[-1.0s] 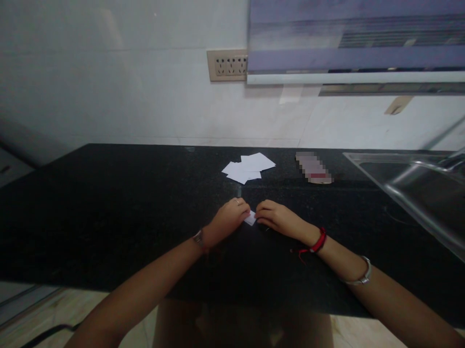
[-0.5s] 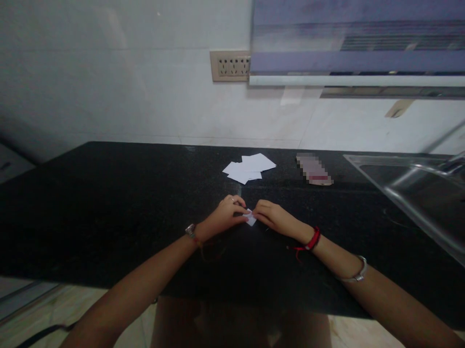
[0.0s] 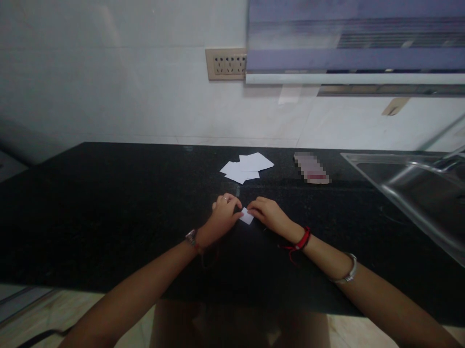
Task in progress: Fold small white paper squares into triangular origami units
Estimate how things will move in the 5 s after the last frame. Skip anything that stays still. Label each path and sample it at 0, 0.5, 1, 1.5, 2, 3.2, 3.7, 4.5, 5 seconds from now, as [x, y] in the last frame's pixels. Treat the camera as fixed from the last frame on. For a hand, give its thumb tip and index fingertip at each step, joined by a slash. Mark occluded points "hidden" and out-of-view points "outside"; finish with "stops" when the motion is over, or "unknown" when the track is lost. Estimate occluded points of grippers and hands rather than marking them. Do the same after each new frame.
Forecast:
small folded white paper: [247, 217] [248, 217] [250, 209] [248, 219] [248, 218] [251, 207] stops
left hand: [242, 213]/[241, 210] [242, 219]/[242, 217] [245, 208]/[246, 206] [243, 217]/[243, 219] [246, 219]/[247, 217] [249, 210]/[249, 211] stops
right hand: [249, 212]/[248, 212] [255, 217]/[250, 216] [257, 208]/[253, 208] [258, 221]/[253, 222] [257, 217]/[252, 218] [258, 211]/[256, 213] [258, 211]/[257, 214] [259, 215]/[257, 218] [259, 213]/[256, 209]

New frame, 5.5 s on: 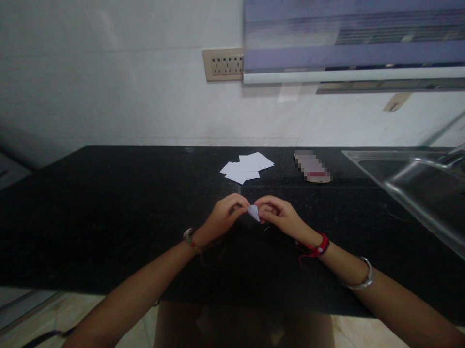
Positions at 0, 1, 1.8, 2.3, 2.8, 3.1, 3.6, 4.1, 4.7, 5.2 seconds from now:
small folded white paper: [254, 212] [254, 207] [255, 206] [252, 202] [253, 209] [252, 208] [254, 204] [253, 205] [254, 213] [252, 203]
left hand: [247, 208]/[248, 211] [253, 212]/[255, 207] [252, 210]/[256, 210] [245, 206]/[249, 205] [254, 210]/[246, 198] [251, 211]/[244, 196] [254, 211]/[250, 203] [251, 208]/[249, 210] [252, 211]/[253, 211] [245, 201]/[245, 202]
right hand: [258, 215]/[255, 207] [257, 209]/[258, 204] [258, 208]/[257, 205] [261, 208]/[252, 204] [260, 208]/[252, 206] [254, 215]/[253, 201] [256, 209]/[259, 201] [255, 210]/[255, 205] [258, 209]/[256, 212] [263, 201]/[262, 203]

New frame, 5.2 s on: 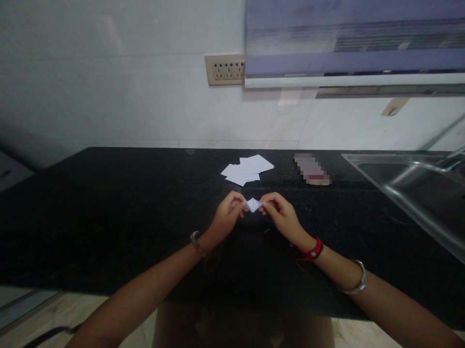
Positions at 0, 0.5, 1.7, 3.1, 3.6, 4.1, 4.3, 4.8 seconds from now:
small folded white paper: [253, 205] [253, 203] [253, 203] [254, 218] stops
left hand: [246, 203]/[246, 205] [251, 209]/[249, 201] [247, 202]/[248, 202] [250, 218]/[249, 218] stops
right hand: [263, 203]/[262, 206] [264, 204]/[263, 204] [260, 207]/[261, 204] [258, 221]/[252, 217] [257, 222]/[251, 218] [257, 223]/[255, 224] [256, 222]/[255, 224] [258, 214]/[255, 211]

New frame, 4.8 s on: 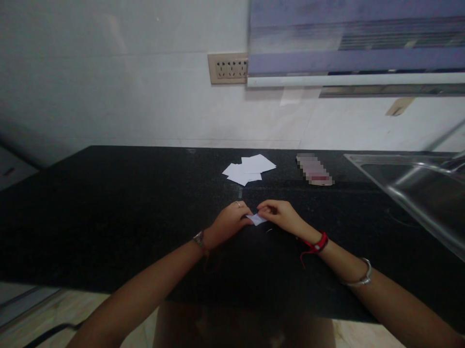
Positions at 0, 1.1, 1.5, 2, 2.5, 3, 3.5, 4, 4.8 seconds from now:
right hand: [260, 214]/[257, 211] [262, 218]/[257, 214] [260, 221]/[255, 216] [259, 221]/[254, 221] [260, 222]/[255, 217] [259, 222]/[255, 220] [259, 223]/[255, 221] [262, 226]/[257, 212] [263, 216]/[260, 212]

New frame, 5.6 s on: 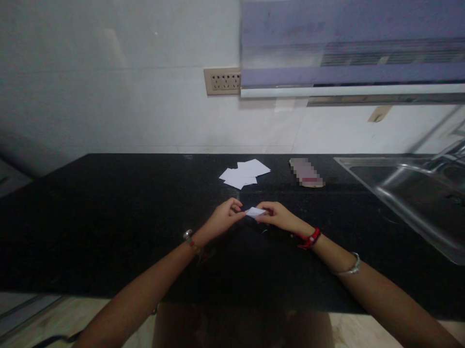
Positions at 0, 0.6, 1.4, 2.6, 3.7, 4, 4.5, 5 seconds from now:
small folded white paper: [254, 212] [254, 210] [250, 214] [249, 216] [280, 191] [289, 185] stops
left hand: [245, 214]/[243, 209] [246, 217]/[246, 212] [244, 219]/[242, 212] [243, 217]/[244, 212] [274, 193]/[274, 191] [281, 185]/[282, 184] [276, 183]/[283, 182] [238, 190]/[244, 190]
right hand: [256, 219]/[253, 215] [256, 216]/[250, 206] [258, 216]/[254, 214] [257, 215]/[254, 214] [288, 191]/[285, 192] [295, 185]/[292, 185] [298, 183]/[295, 181] [278, 176]/[274, 176]

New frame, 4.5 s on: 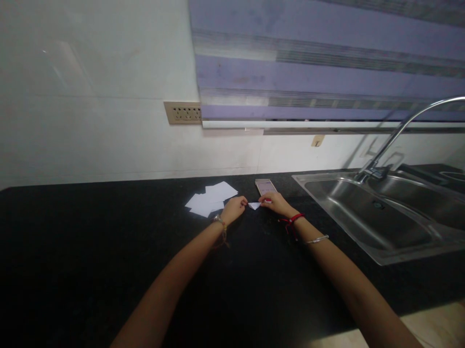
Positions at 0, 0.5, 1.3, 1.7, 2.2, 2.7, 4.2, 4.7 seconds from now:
white paper square: hidden hidden [204, 204] [211, 215] [215, 242] [221, 246] [217, 250] [216, 251]
left hand: [242, 207]/[248, 205] [203, 220]/[209, 218] [188, 225]/[193, 223] [193, 226]/[194, 218] [202, 239]/[205, 233] [202, 240]/[205, 236] [209, 256]/[211, 240] [208, 256]/[219, 242]
right hand: [261, 205]/[259, 203] [241, 202]/[239, 201] [211, 212]/[211, 214] [230, 217]/[232, 217] [232, 238]/[234, 235] [234, 236]/[234, 236] [225, 258]/[220, 256] [225, 267]/[220, 265]

